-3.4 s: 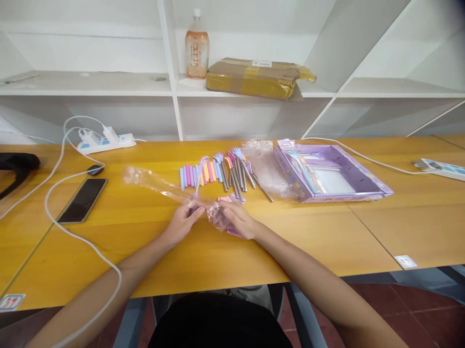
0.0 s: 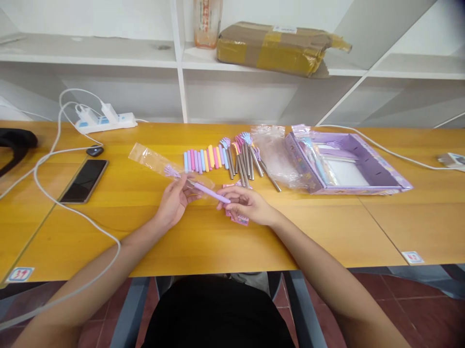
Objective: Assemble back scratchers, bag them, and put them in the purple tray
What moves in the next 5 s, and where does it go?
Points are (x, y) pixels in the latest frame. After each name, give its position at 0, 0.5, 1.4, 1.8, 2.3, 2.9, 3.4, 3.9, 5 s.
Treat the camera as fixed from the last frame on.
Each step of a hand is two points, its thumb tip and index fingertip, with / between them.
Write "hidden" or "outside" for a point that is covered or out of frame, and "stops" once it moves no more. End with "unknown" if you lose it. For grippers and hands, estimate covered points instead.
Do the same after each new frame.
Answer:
purple back scratcher: (197, 186) (194, 185) (189, 178) (196, 180) (197, 181) (212, 230) (214, 241) (199, 274) (206, 281)
clear plastic bag: (171, 170) (183, 173) (188, 178) (189, 172) (188, 170) (212, 225) (217, 242) (201, 270) (207, 275)
pink label card: (241, 215) (241, 215) (241, 215) (241, 215) (241, 215) (241, 215) (241, 215) (238, 209) (225, 206)
left hand: (190, 176)/(194, 179) (210, 196)/(212, 198) (207, 192)/(206, 197) (217, 205)/(214, 208) (219, 212)/(216, 210) (195, 185)/(194, 183) (199, 183)/(194, 195) (213, 200)/(203, 217) (223, 227)/(222, 220)
right hand: (226, 208)/(218, 195) (220, 221)/(224, 196) (221, 209)/(226, 205) (220, 210)/(221, 207) (219, 209)/(220, 196) (235, 278)/(236, 261) (238, 218)/(248, 207) (239, 210)/(249, 207) (227, 208)/(234, 204)

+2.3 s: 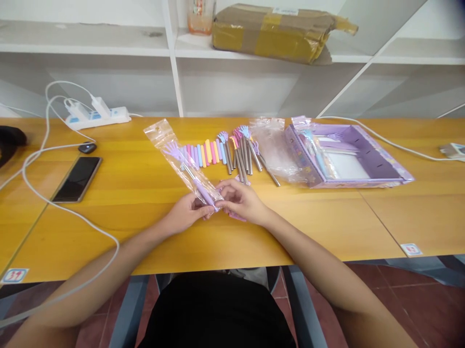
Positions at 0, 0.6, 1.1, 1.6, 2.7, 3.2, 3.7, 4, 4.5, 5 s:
purple back scratcher: (193, 177) (209, 227) (211, 238) (196, 272) (203, 279) stops
clear plastic bag: (183, 166) (208, 222) (214, 238) (198, 268) (204, 272) stops
pink label card: hidden (239, 210) (239, 210) (235, 205) (221, 203) (221, 207) (218, 211) (219, 213) stops
left hand: (216, 209)/(213, 206) (191, 182)/(190, 180) (195, 179)/(191, 191) (210, 196)/(200, 214) (220, 224)/(219, 217) (219, 223)/(219, 217) (221, 223)/(221, 217) (221, 222)/(220, 219) (220, 220)/(218, 210) (220, 224)/(221, 209)
right hand: (215, 206)/(217, 192) (232, 276)/(233, 258) (236, 214)/(246, 203) (237, 206)/(247, 203) (224, 205)/(232, 201) (225, 208)/(232, 204) (222, 215)/(227, 210) (223, 215)/(228, 213) (224, 207)/(225, 205) (224, 209)/(226, 204)

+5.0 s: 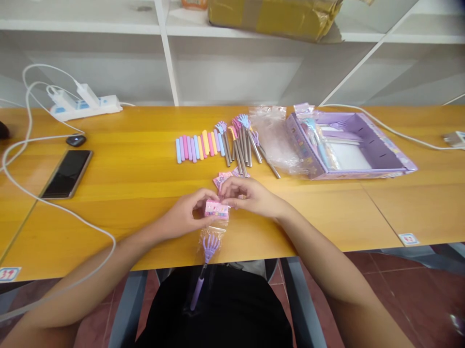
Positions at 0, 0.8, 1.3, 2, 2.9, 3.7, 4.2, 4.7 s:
purple back scratcher: (202, 274) (206, 273) (217, 268) (220, 268) (214, 185) (331, 145) stops
clear plastic bag: (203, 266) (207, 264) (217, 263) (220, 262) (205, 183) (328, 141) stops
pink label card: (217, 210) (218, 215) (217, 203) (215, 201) (164, 162) hidden hidden hidden
left hand: (218, 218)/(219, 203) (220, 241)/(226, 195) (220, 224)/(219, 204) (220, 224)/(222, 204) (182, 168)/(177, 163) (197, 182)/(199, 178) (180, 173)/(183, 169) (178, 167)/(177, 157)
right hand: (222, 203)/(223, 198) (224, 192)/(225, 191) (221, 196)/(223, 200) (211, 205)/(222, 203) (219, 204)/(224, 199) (331, 140)/(336, 147) (267, 138)/(262, 142) (254, 150)/(250, 149)

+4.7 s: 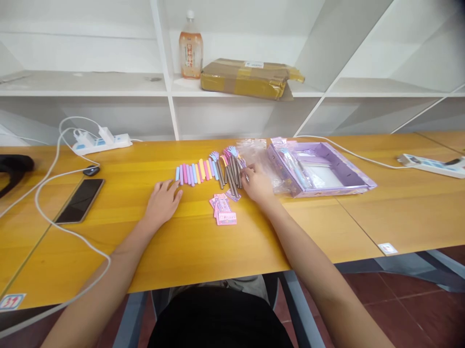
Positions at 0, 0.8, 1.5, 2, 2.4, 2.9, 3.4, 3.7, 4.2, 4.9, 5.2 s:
blue handle grip: (177, 175) (181, 192) (201, 201) (205, 203) (205, 203) (206, 205) (208, 206) (209, 209) (208, 207) (194, 212) (194, 212)
telescopic rod with blue claw: (240, 164) (239, 160) (249, 176) (246, 178) (244, 178) (244, 179) (243, 180) (242, 180) (240, 188) (227, 195) (225, 196)
left hand: (180, 191)/(180, 182) (176, 198)/(179, 190) (198, 206)/(198, 208) (200, 208)/(202, 208) (200, 209)/(202, 208) (201, 210)/(204, 209) (202, 211)/(205, 212) (203, 214)/(206, 215) (204, 211)/(206, 212) (185, 206)/(190, 207) (185, 207)/(190, 208)
right hand: (244, 174)/(241, 173) (243, 172)/(248, 163) (241, 173)/(232, 184) (238, 175)/(229, 187) (237, 176)/(228, 188) (236, 177)/(227, 189) (235, 179)/(224, 194) (232, 182)/(219, 196) (262, 161)/(240, 175) (247, 173)/(221, 189) (241, 176)/(217, 190)

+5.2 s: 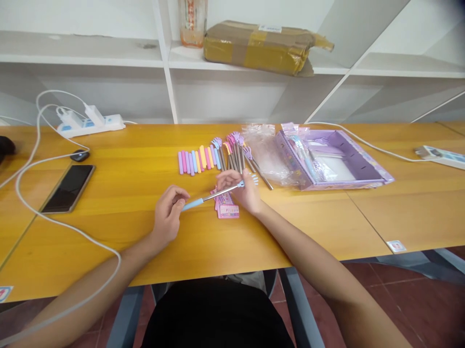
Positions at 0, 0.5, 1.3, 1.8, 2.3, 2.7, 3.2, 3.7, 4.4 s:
blue handle grip: (192, 205) (193, 207) (195, 208) (195, 208) (192, 194) (190, 233) (187, 250) (131, 240) (106, 250)
telescopic rod with blue claw: (229, 189) (226, 193) (226, 196) (226, 196) (224, 173) (226, 220) (220, 240) (229, 228) (241, 236)
left hand: (182, 199)/(188, 200) (184, 200)/(189, 202) (186, 202)/(192, 203) (186, 200)/(191, 202) (196, 197)/(197, 200) (196, 234)/(196, 232) (191, 246)/(191, 246) (129, 231)/(135, 233) (111, 237)/(118, 237)
right hand: (247, 165)/(218, 180) (240, 172)/(208, 189) (235, 176)/(202, 191) (231, 178)/(200, 189) (225, 205)/(222, 192) (242, 223)/(232, 216) (236, 245)/(229, 241) (318, 226)/(305, 226) (350, 238)/(343, 229)

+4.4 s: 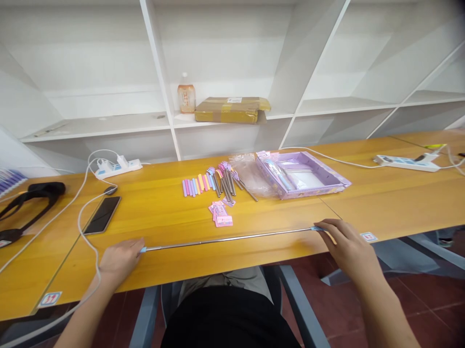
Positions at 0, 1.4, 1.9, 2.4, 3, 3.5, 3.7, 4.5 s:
blue handle grip: (138, 250) (196, 252) (192, 252) (191, 252) (139, 254) (139, 256) (139, 256) (191, 256)
telescopic rod with blue claw: (236, 238) (221, 248) (218, 250) (219, 248) (227, 239) (225, 240) (226, 240) (214, 251)
left hand: (137, 247)/(141, 250) (194, 252)/(193, 256) (194, 251)/(191, 254) (192, 251)/(189, 255) (144, 253)/(141, 259) (145, 250)/(141, 260) (145, 249)/(141, 259) (195, 254)/(193, 257)
right hand: (319, 230)/(314, 224) (228, 247)/(226, 247) (225, 248)/(225, 251) (233, 242)/(230, 245) (304, 228)/(298, 226) (300, 228)/(296, 225) (300, 229)/(296, 224) (223, 251)/(219, 250)

